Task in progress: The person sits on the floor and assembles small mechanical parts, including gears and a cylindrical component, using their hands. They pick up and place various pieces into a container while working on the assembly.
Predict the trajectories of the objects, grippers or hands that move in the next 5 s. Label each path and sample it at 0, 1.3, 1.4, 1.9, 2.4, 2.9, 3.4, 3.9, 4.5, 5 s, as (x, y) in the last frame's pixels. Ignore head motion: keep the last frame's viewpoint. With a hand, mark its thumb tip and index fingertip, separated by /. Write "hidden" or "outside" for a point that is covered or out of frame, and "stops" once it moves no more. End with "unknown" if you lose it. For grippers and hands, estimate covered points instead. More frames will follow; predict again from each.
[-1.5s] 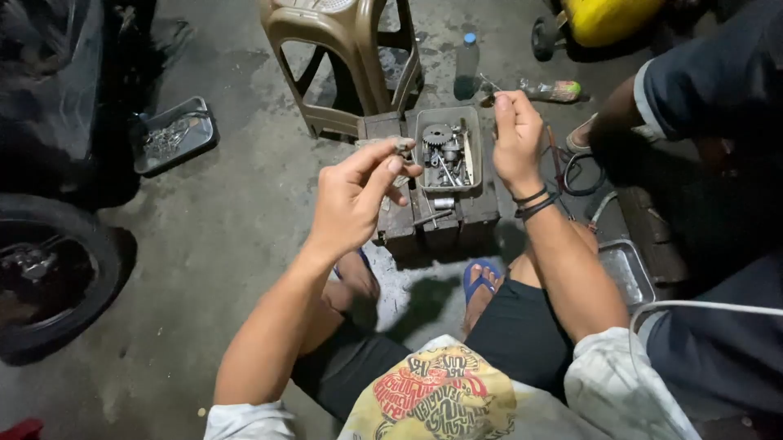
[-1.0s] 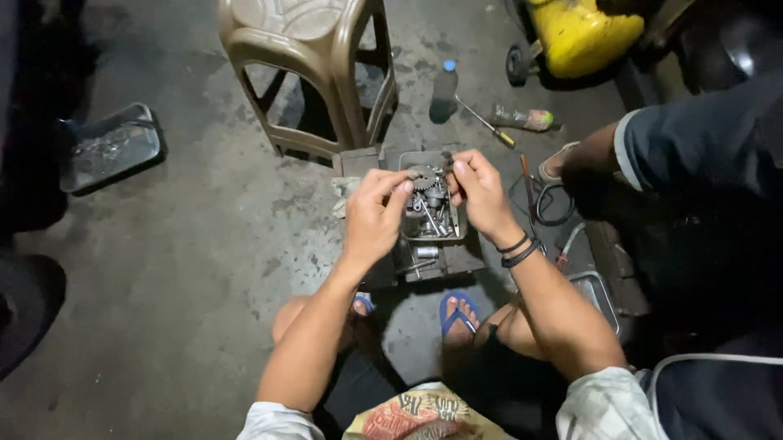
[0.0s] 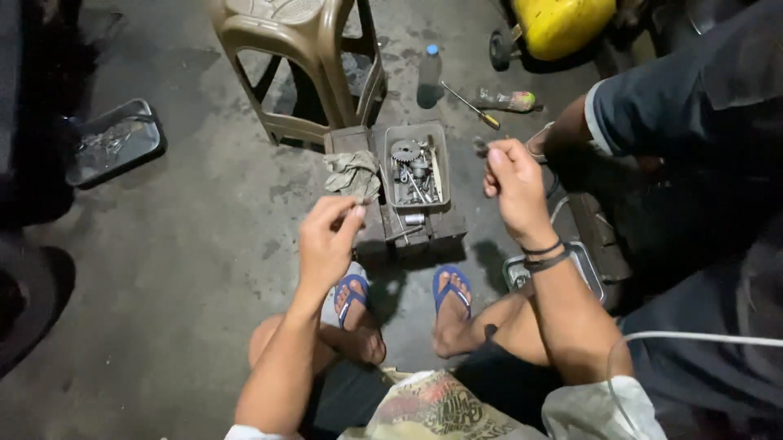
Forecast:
small metal engine valve: (363, 205) (399, 199) (399, 203) (408, 194) (406, 199) (405, 200) stops
thin metal scraper blade: (482, 147) (433, 199) (432, 205) (441, 191) (429, 195) stops
left hand: (364, 209)/(366, 203) (399, 200)/(394, 199) (399, 206)/(394, 204) (405, 196)/(401, 193) (406, 201)/(402, 196) (407, 206)/(404, 202) stops
right hand: (495, 153)/(487, 153) (427, 199)/(429, 193) (421, 204)/(425, 199) (433, 188)/(433, 187) (425, 191)/(424, 195) (424, 191)/(422, 197) (431, 191)/(430, 197) (426, 190)/(424, 195) stops

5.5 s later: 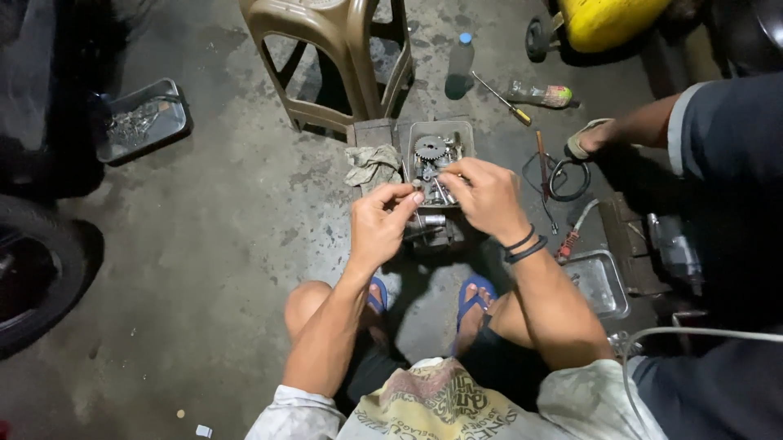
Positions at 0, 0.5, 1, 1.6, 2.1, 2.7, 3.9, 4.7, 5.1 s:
thin metal scraper blade: (443, 174) (444, 177) (435, 179) (439, 173) (428, 188) (435, 187) stops
right hand: (442, 175)/(444, 175) (442, 176)/(440, 180) (433, 176)/(432, 181) (441, 170)/(438, 173) (429, 181)/(425, 188) (434, 183)/(434, 189) stops

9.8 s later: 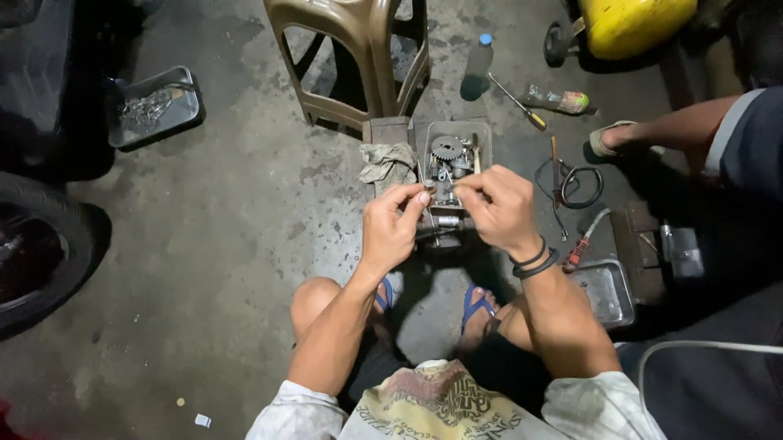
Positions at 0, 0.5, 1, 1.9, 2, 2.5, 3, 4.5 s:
small metal engine valve: (429, 192) (429, 192) (425, 188) (435, 201) (435, 201) (435, 200) (440, 204) (440, 204)
thin metal scraper blade: (456, 186) (459, 188) (460, 186) (473, 198) stops
left hand: (424, 194)/(428, 191) (425, 195)/(429, 193) (420, 193)/(423, 180) (433, 198)/(434, 187) (432, 196)/(433, 186) (430, 200)/(433, 196) (436, 203)/(439, 200) (435, 205)/(439, 202)
right hand: (458, 182)/(456, 189) (461, 184)/(460, 190) (461, 182)/(457, 187) (460, 193)/(461, 188) (458, 194)/(460, 189) (458, 197)/(457, 196) (465, 198)/(461, 196) (465, 200)/(460, 199)

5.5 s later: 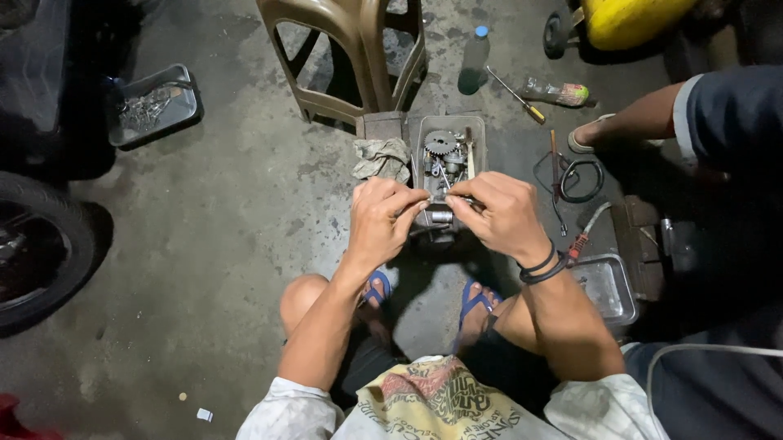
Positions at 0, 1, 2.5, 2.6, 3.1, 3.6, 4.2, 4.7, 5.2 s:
small metal engine valve: (429, 200) (430, 201) (429, 200) (429, 200) (429, 203) (430, 203) (430, 189) (406, 176) (411, 176)
thin metal scraper blade: (460, 199) (460, 202) (458, 196) (455, 204) (458, 200) (456, 207) (487, 182) stops
left hand: (424, 202)/(428, 198) (425, 201)/(430, 197) (423, 202)/(427, 197) (423, 201)/(428, 197) (425, 207)/(427, 202) (426, 204)/(430, 199) (429, 194)/(434, 184) (410, 193)/(408, 184) (399, 206)/(400, 206)
right hand: (452, 193)/(448, 193) (452, 199)/(446, 196) (450, 192)/(448, 189) (450, 200)/(442, 198) (451, 198)/(451, 195) (449, 203)/(447, 204) (477, 176)/(478, 173) stops

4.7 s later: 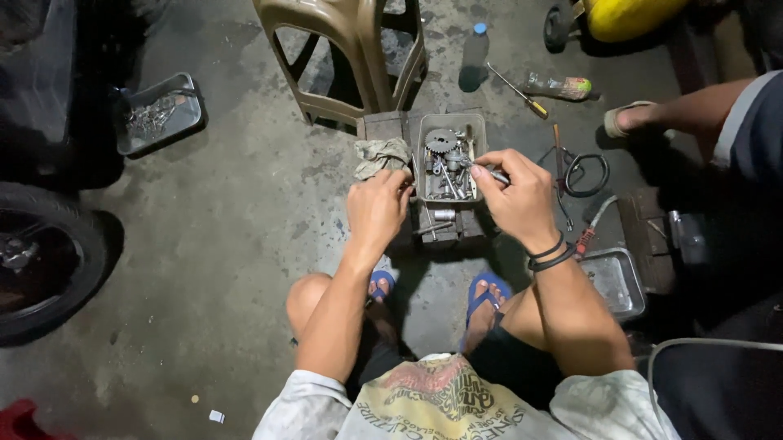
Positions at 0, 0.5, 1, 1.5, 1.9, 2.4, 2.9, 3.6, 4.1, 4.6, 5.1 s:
small metal engine valve: (407, 175) (412, 174) (417, 173) (430, 183) (434, 190) (431, 195) (430, 192) (432, 200) stops
thin metal scraper blade: (489, 172) (490, 174) (474, 175) (468, 185) (475, 181) (472, 184) (466, 185) (474, 183) (476, 182) (468, 185) (468, 190)
left hand: (411, 191)/(409, 182) (401, 205)/(402, 205) (413, 176)/(407, 160) (427, 186)/(429, 176) (431, 193)/(435, 186) (428, 197)/(431, 190) (425, 195)/(428, 190) (428, 201)/(429, 195) stops
right hand: (478, 166)/(480, 163) (478, 169)/(481, 166) (462, 173)/(464, 168) (455, 182)/(454, 178) (464, 177)/(461, 175) (460, 181)/(459, 180) (455, 185)/(455, 182) (461, 181)/(464, 178) (461, 181)/(461, 178) (456, 182)/(457, 181) (456, 187)/(457, 188)

